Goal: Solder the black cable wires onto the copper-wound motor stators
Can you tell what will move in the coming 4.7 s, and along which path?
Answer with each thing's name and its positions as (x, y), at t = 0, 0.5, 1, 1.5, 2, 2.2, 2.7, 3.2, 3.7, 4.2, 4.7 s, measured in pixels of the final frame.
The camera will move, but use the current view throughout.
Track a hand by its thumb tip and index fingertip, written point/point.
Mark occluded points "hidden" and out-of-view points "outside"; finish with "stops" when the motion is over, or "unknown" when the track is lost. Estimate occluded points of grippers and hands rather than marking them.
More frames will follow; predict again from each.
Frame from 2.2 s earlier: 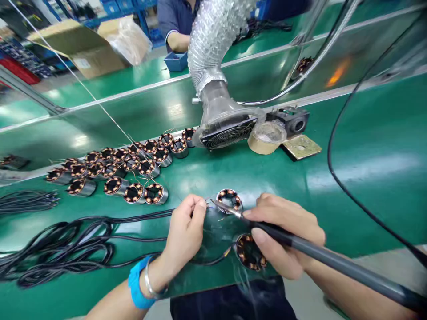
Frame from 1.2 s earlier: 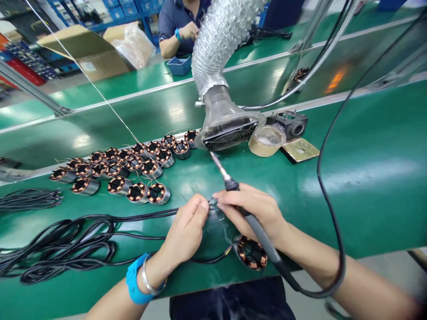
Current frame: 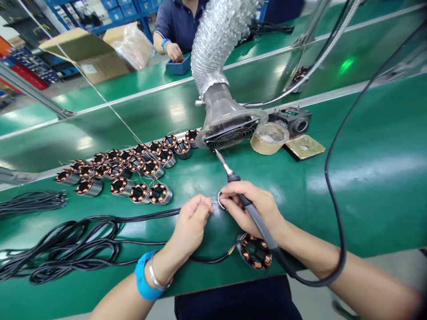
soldering iron: (254, 213) (285, 224) (297, 210) (297, 231) (301, 251) (302, 249) (305, 244) (339, 177) (263, 213) (252, 211) (251, 211)
bundle of black cables: (75, 248) (73, 248) (77, 246) (79, 245) (80, 244) (81, 244) (80, 243) (80, 245) (77, 246) (79, 240) (80, 239)
thin silver solder wire: (117, 116) (121, 108) (124, 109) (125, 110) (126, 109) (125, 110) (125, 108) (123, 107) (116, 102) (112, 110) (114, 109)
left hand: (211, 197)/(209, 212) (211, 194)/(208, 208) (211, 197)/(209, 211) (212, 197)/(209, 211) (213, 198)/(209, 212) (211, 197)/(209, 211) (211, 197)/(209, 211) (212, 197)/(209, 211) (211, 196)/(210, 209) (213, 206)/(211, 214) (217, 202)/(219, 214)
right hand: (227, 200)/(223, 194) (247, 204)/(238, 185) (262, 203)/(255, 199) (261, 221)/(249, 214) (266, 234)/(253, 225) (266, 232)/(253, 223) (268, 227)/(255, 216) (301, 161)/(306, 147) (237, 201)/(230, 200) (231, 201)/(224, 202) (229, 202)/(221, 201)

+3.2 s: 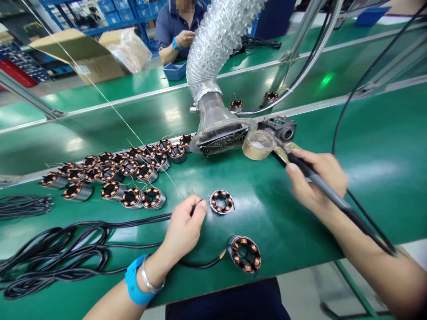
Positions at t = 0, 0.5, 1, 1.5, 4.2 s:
soldering iron: (319, 182) (252, 217) (242, 214) (241, 215) (128, 107)
copper-wound motor stator: (222, 202) (220, 201) (221, 202) (220, 203) (128, 127)
copper-wound motor stator: (245, 254) (245, 254) (245, 254) (245, 254) (123, 126)
bundle of black cables: (65, 253) (65, 254) (72, 241) (74, 239) outside
thin silver solder wire: (117, 112) hidden (125, 102) (128, 103) hidden
left hand: (205, 201)/(201, 215) (204, 200)/(203, 214) (205, 210)/(203, 218) (209, 206)/(211, 218) outside
right hand: (286, 167)/(290, 154) (228, 205)/(221, 205) (222, 205)/(215, 206) (220, 206)/(212, 206) (130, 115)/(112, 104)

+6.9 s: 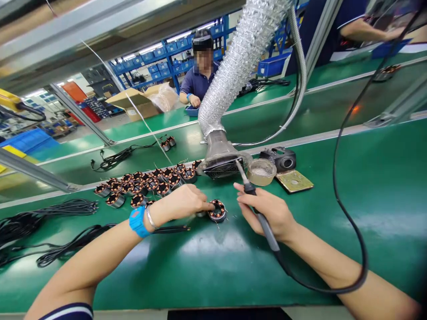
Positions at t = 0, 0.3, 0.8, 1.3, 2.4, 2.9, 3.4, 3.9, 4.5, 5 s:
soldering iron: (260, 216) (238, 228) (234, 236) (237, 245) hidden (237, 243) (240, 241) (226, 235) (218, 243) (222, 235)
bundle of black cables: (73, 244) (73, 244) (73, 244) (73, 244) (73, 244) (80, 243) (68, 248) (88, 243) (89, 240) (91, 241)
copper-wound motor stator: (217, 211) (216, 211) (221, 225) (223, 236) hidden (225, 238) (226, 238) (213, 229) (212, 237) (212, 232)
copper-wound motor stator: (200, 208) (203, 198) stops
thin silver solder wire: (137, 111) (137, 111) (137, 111) (137, 111) hidden (150, 142) (117, 134) (177, 154) (163, 137) (147, 148)
left hand: (202, 205)/(211, 206) (200, 225)/(206, 228) (205, 226)/(204, 237) (211, 241)/(205, 245) (156, 246)/(174, 230) (172, 231)/(174, 231) (107, 246)/(114, 243) (199, 227)/(201, 236) (195, 216)/(196, 230) (203, 231)/(201, 240)
right hand: (245, 203)/(237, 201) (234, 222)/(219, 217) (225, 234)/(214, 227) (222, 246)/(217, 232) unknown

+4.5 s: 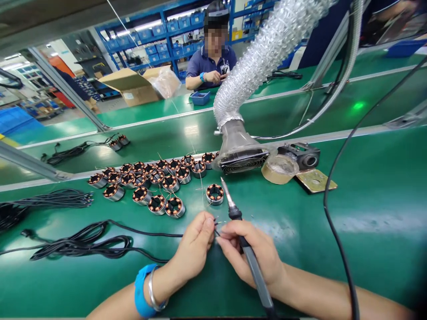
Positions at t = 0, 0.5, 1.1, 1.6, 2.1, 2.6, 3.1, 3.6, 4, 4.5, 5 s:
soldering iron: (248, 251) (254, 241) (254, 240) (305, 239) (299, 236) (292, 258) (298, 268) (299, 268) (297, 266) (258, 250) (258, 254)
bundle of black cables: (83, 243) (87, 243) (91, 240) (92, 239) (94, 237) stops
copper-wound motor stator: (236, 242) (237, 237) (241, 231) (244, 232) (244, 232) (244, 232) (244, 232) (244, 232) (244, 232) (241, 237) (241, 237)
thin silver solder wire: (180, 120) (160, 130) (160, 128) (162, 131) (165, 136) (166, 137) (165, 136) (166, 136) (167, 137) (165, 135) (159, 136)
left hand: (214, 217)/(213, 232) (221, 233)/(220, 243) (224, 221)/(216, 232) (220, 218)/(218, 227) (220, 218)/(218, 228) (221, 218)/(219, 229) (221, 219)/(219, 229) (221, 218)/(218, 229) (221, 219)/(219, 229) (227, 227)/(221, 241) (228, 226)/(221, 241)
right hand: (226, 237)/(224, 234) (232, 229)/(223, 228) (237, 225)/(227, 221) (272, 228)/(266, 219) (266, 229)/(262, 223) (264, 248)/(253, 237) (271, 256)/(258, 241) (269, 254)/(257, 240) (268, 253)/(255, 239) (238, 231)/(226, 228) (238, 235)/(226, 232)

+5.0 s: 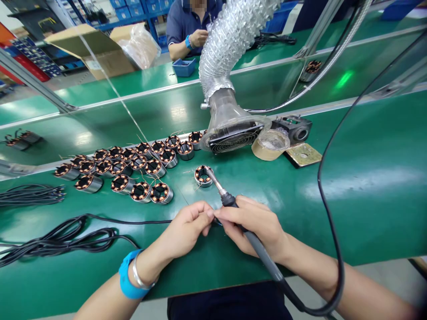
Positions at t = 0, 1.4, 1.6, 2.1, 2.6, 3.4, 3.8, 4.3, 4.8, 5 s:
soldering iron: (250, 236) (307, 220) (306, 224) (304, 266) (313, 260) (263, 233) (259, 245) (261, 239) (253, 235) (266, 233)
copper-wound motor stator: (231, 220) (239, 215) (239, 215) (239, 215) (239, 215) (237, 217) (236, 217) (235, 214) stops
thin silver solder wire: (128, 110) (136, 108) (138, 109) (140, 109) (140, 109) (130, 108) (127, 107) stops
right hand: (228, 217)/(216, 217) (275, 216)/(264, 209) (272, 220)/(261, 213) (269, 247)/(253, 242) (278, 245)/(262, 236) (236, 214)/(229, 213) (236, 224)/(227, 226) (234, 227)/(229, 221) (237, 215)/(224, 214) (243, 215)/(233, 209)

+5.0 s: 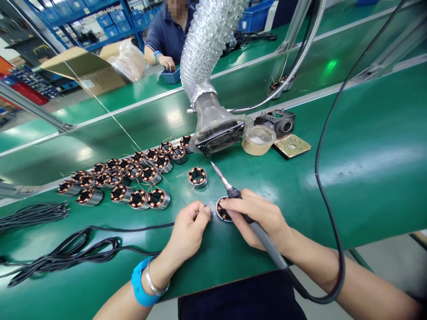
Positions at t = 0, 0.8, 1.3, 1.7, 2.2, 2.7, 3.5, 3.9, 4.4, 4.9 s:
soldering iron: (254, 226) (288, 222) (289, 235) (293, 254) (296, 246) (299, 240) (302, 200) (238, 216) (240, 215) (234, 213)
thin silver solder wire: (117, 121) (123, 121) (124, 121) (125, 122) (125, 122) (120, 118) (118, 119) (119, 113) (129, 114) (136, 111)
left hand: (211, 206)/(204, 221) (210, 207)/(203, 222) (210, 208)/(203, 222) (211, 208)/(203, 223) (211, 208)/(203, 222) (211, 207)/(204, 222) (204, 205)/(204, 219) (207, 213)/(205, 220) (211, 211)/(215, 224) (205, 214)/(210, 221)
right hand: (233, 211)/(222, 207) (260, 220)/(248, 214) (260, 233)/(245, 224) (260, 242)/(245, 235) (264, 236)/(250, 229) (266, 227)/(253, 217) (272, 181)/(266, 173) (225, 210)/(215, 211) (221, 210)/(214, 207) (216, 212)/(205, 206)

